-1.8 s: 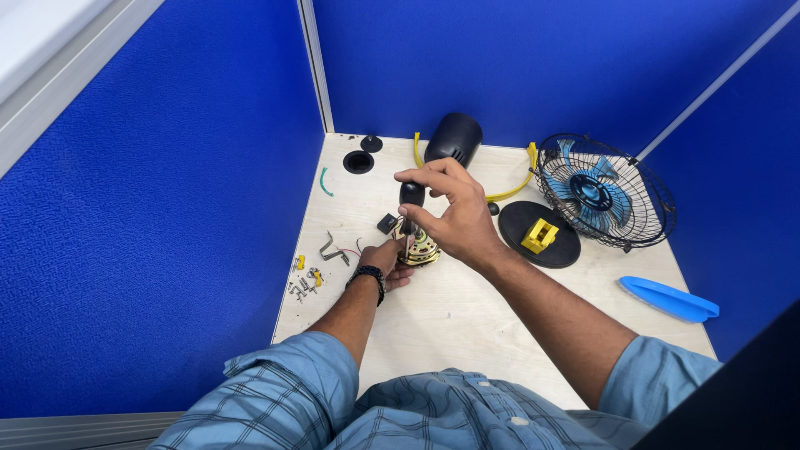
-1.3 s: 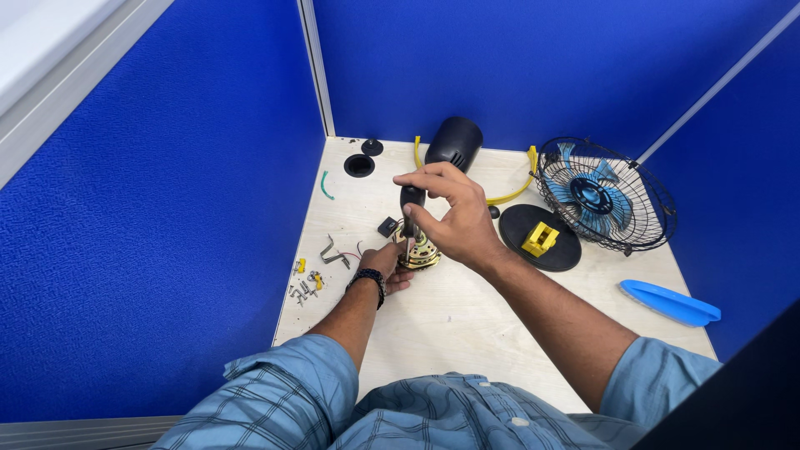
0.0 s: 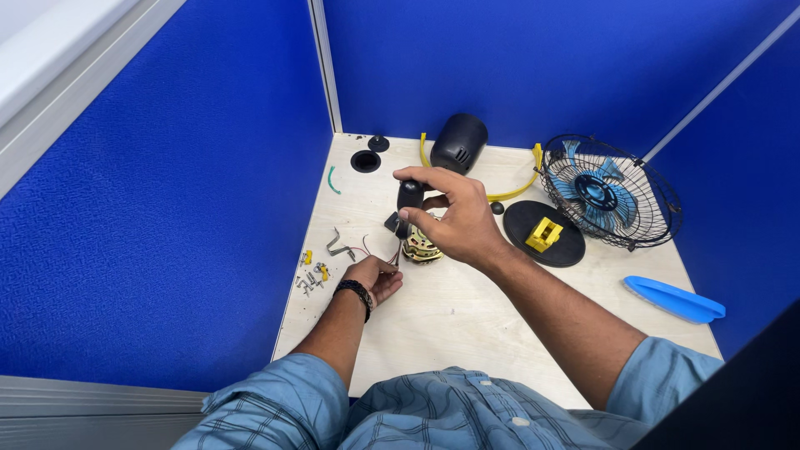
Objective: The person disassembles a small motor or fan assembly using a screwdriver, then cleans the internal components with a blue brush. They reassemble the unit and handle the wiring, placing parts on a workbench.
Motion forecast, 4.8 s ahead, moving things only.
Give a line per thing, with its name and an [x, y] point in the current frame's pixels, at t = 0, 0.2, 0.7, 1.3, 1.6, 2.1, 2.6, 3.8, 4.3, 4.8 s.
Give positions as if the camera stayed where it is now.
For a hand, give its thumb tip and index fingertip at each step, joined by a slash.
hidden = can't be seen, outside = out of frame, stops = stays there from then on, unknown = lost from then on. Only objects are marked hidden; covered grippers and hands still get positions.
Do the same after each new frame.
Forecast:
black-handled screwdriver: [405, 215] [398, 215] [405, 202] [445, 188] [442, 190] [430, 209] [437, 210] [431, 218] [428, 216] [435, 211]
small metal screw: [395, 266] [382, 274] [348, 294] stops
left hand: [394, 266]/[395, 266] [379, 273]/[372, 270] [329, 285]/[332, 276] [423, 253]/[395, 232] [419, 253]/[409, 258] [411, 253]/[409, 260] [412, 254]/[412, 260] [424, 240]/[420, 261] [424, 234]/[419, 240] [425, 236]/[419, 244]
right hand: [403, 214]/[395, 175] [395, 213]/[387, 175] [402, 200]/[397, 162] [443, 185]/[444, 146] [442, 187]/[441, 149] [426, 208]/[421, 173] [431, 206]/[434, 170] [423, 219]/[414, 189] [425, 220]/[416, 187] [431, 213]/[422, 185]

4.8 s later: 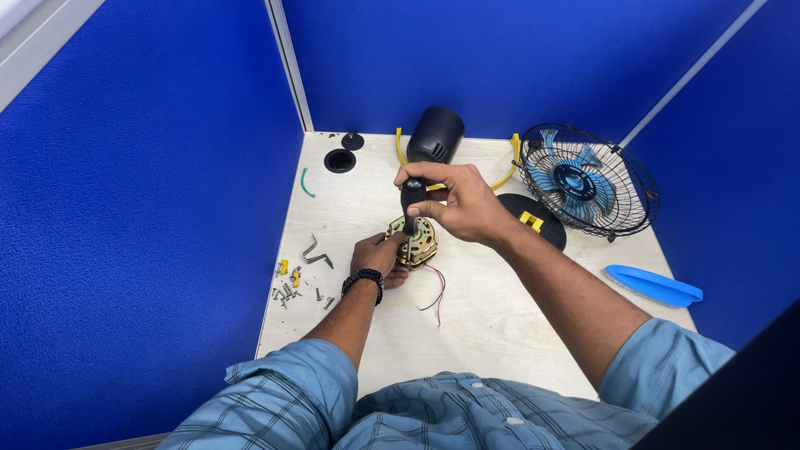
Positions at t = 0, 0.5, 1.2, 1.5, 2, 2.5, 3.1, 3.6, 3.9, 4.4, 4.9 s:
black-handled screwdriver: [411, 211] [412, 215] [407, 216] [410, 214] [401, 229] [399, 216] [404, 214] stops
right hand: [406, 214]/[396, 185] [407, 224]/[396, 189] [395, 223]/[389, 186] [401, 215]/[390, 186] [404, 240]/[377, 213] [397, 212]/[383, 180] [406, 206]/[389, 180] [402, 213]/[395, 188] [409, 208]/[395, 178] [409, 205]/[398, 166] [405, 205]/[398, 175]

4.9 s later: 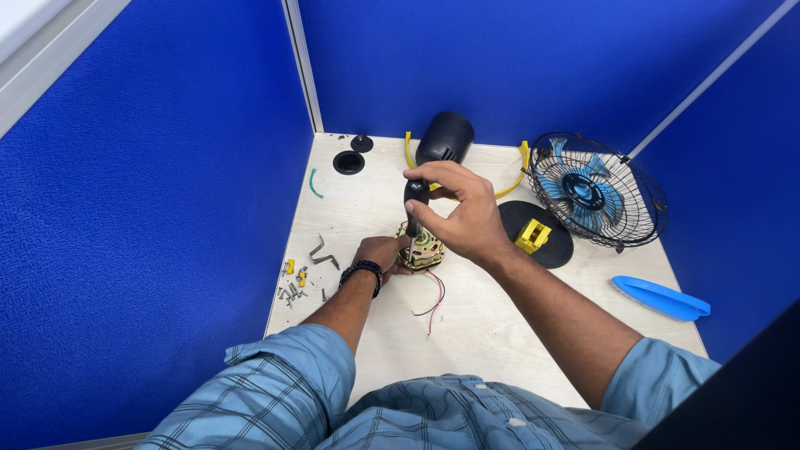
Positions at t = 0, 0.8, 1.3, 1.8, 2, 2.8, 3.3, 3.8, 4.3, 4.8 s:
right hand: [413, 206]/[408, 176] [410, 208]/[404, 183] [405, 209]/[403, 186] [405, 209]/[401, 183] [411, 209]/[402, 179] [419, 207]/[402, 189] [422, 204]/[400, 179] [409, 208]/[401, 176] [414, 210]/[395, 179] [421, 218]/[393, 190]

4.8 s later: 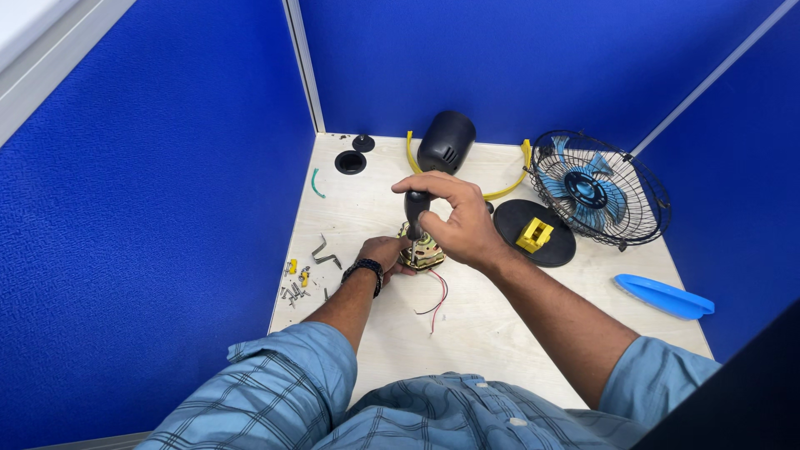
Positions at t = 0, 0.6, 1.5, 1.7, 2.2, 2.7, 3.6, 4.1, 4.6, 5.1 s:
black-handled screwdriver: [415, 219] [415, 219] [416, 219] [417, 220] [422, 220] [423, 253] [426, 290] [431, 288] [428, 290] [440, 270]
small metal screw: hidden hidden hidden hidden [408, 268] [366, 287] [380, 301] stops
left hand: [407, 238]/[408, 248] [409, 240]/[408, 248] [410, 240]/[409, 250] [413, 240]/[411, 252] [410, 260]/[413, 266] [395, 291]/[385, 281] [364, 339]/[364, 317] [434, 417]/[372, 344] [453, 446]/[405, 353] [433, 358]/[385, 309]
right hand: [424, 217]/[396, 189] [406, 213]/[400, 195] [407, 213]/[399, 191] [407, 212]/[397, 191] [419, 208]/[412, 186] [423, 241]/[420, 223] [425, 284]/[418, 267] [431, 278]/[426, 264] [428, 279]/[422, 263] [444, 259]/[439, 240]

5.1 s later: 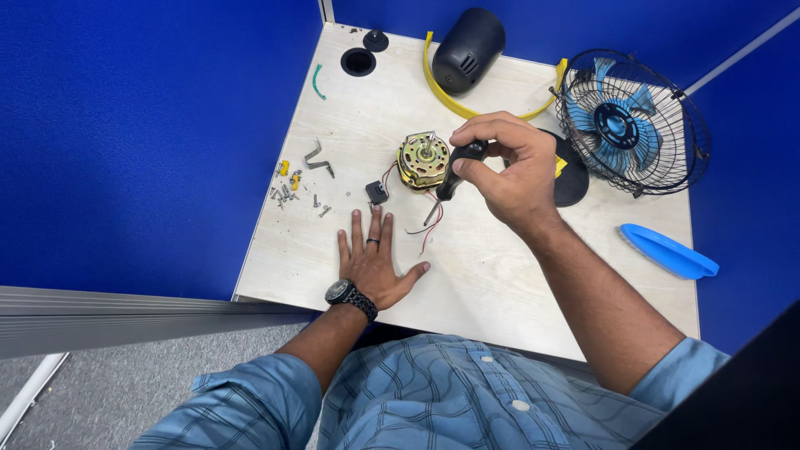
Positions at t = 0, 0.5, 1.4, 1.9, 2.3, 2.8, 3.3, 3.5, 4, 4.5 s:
black-handled screwdriver: [452, 179] [457, 176] [449, 183] [439, 200] [483, 197] [524, 181] [489, 175] [485, 164] hidden hidden
brass front motor cover: [424, 156] [424, 156] [424, 156] [424, 156] [424, 156] [472, 144] [461, 133] [456, 132] [471, 103] [437, 55]
silver rotor with shaft: hidden hidden hidden hidden hidden hidden hidden hidden [506, 129] [490, 56]
left hand: [427, 268]/[384, 213] [405, 246]/[357, 198] [406, 254]/[355, 202] [401, 261]/[374, 216] [403, 218]/[378, 171] [457, 188]/[435, 112] [448, 186]/[431, 126] [445, 183]/[426, 122] [460, 161]/[449, 97] [427, 83]/[425, 82]
right hand: [460, 166]/[457, 142] [462, 162]/[458, 139] [454, 169]/[450, 146] [444, 186]/[442, 164] [480, 180]/[477, 158] [521, 204]/[533, 196] [498, 220]/[496, 205] [469, 198]/[481, 170] [444, 188]/[465, 145] [428, 144]/[443, 110]

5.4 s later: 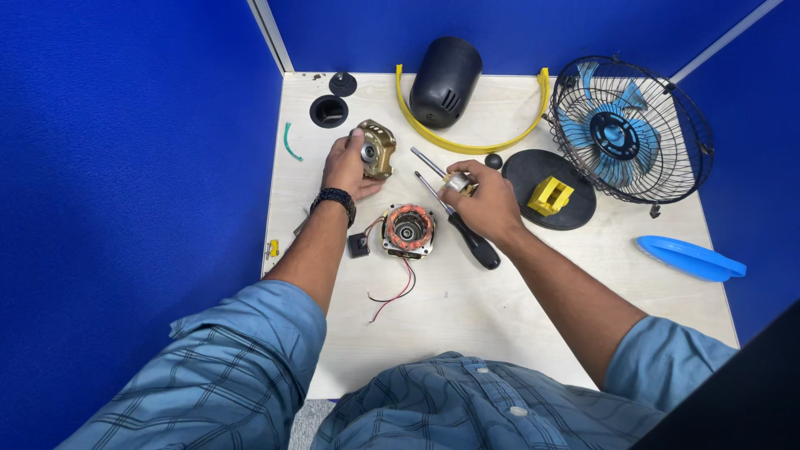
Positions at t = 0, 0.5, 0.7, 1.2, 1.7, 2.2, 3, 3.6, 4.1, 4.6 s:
copper-wound stator with wires and capacitor: [409, 230] [409, 230] [408, 226] [419, 217] [425, 211] [432, 183] [442, 182] [437, 201] [431, 203] hidden
silver rotor with shaft: [459, 183] [460, 178] [437, 181] stops
brass rear motor cover: hidden hidden hidden [398, 230] [389, 216] [373, 213] [313, 226] [378, 252] [377, 209] [436, 204]
left hand: [357, 130]/[362, 140] [361, 154]/[363, 161] [371, 172]/[370, 174] [386, 242]/[403, 206] [409, 250]/[395, 196] [381, 203]/[371, 188] [280, 213]/[322, 194] [361, 218]/[395, 223] [354, 186]/[370, 184] [410, 178]/[433, 170]
right hand: [443, 195]/[452, 175] [459, 192]/[461, 159] [407, 247]/[403, 195] [418, 245]/[418, 197] [424, 225]/[422, 187] [438, 179]/[435, 164] [432, 191]/[456, 162] [420, 225]/[440, 181] [442, 206]/[454, 182] [622, 220]/[626, 203]

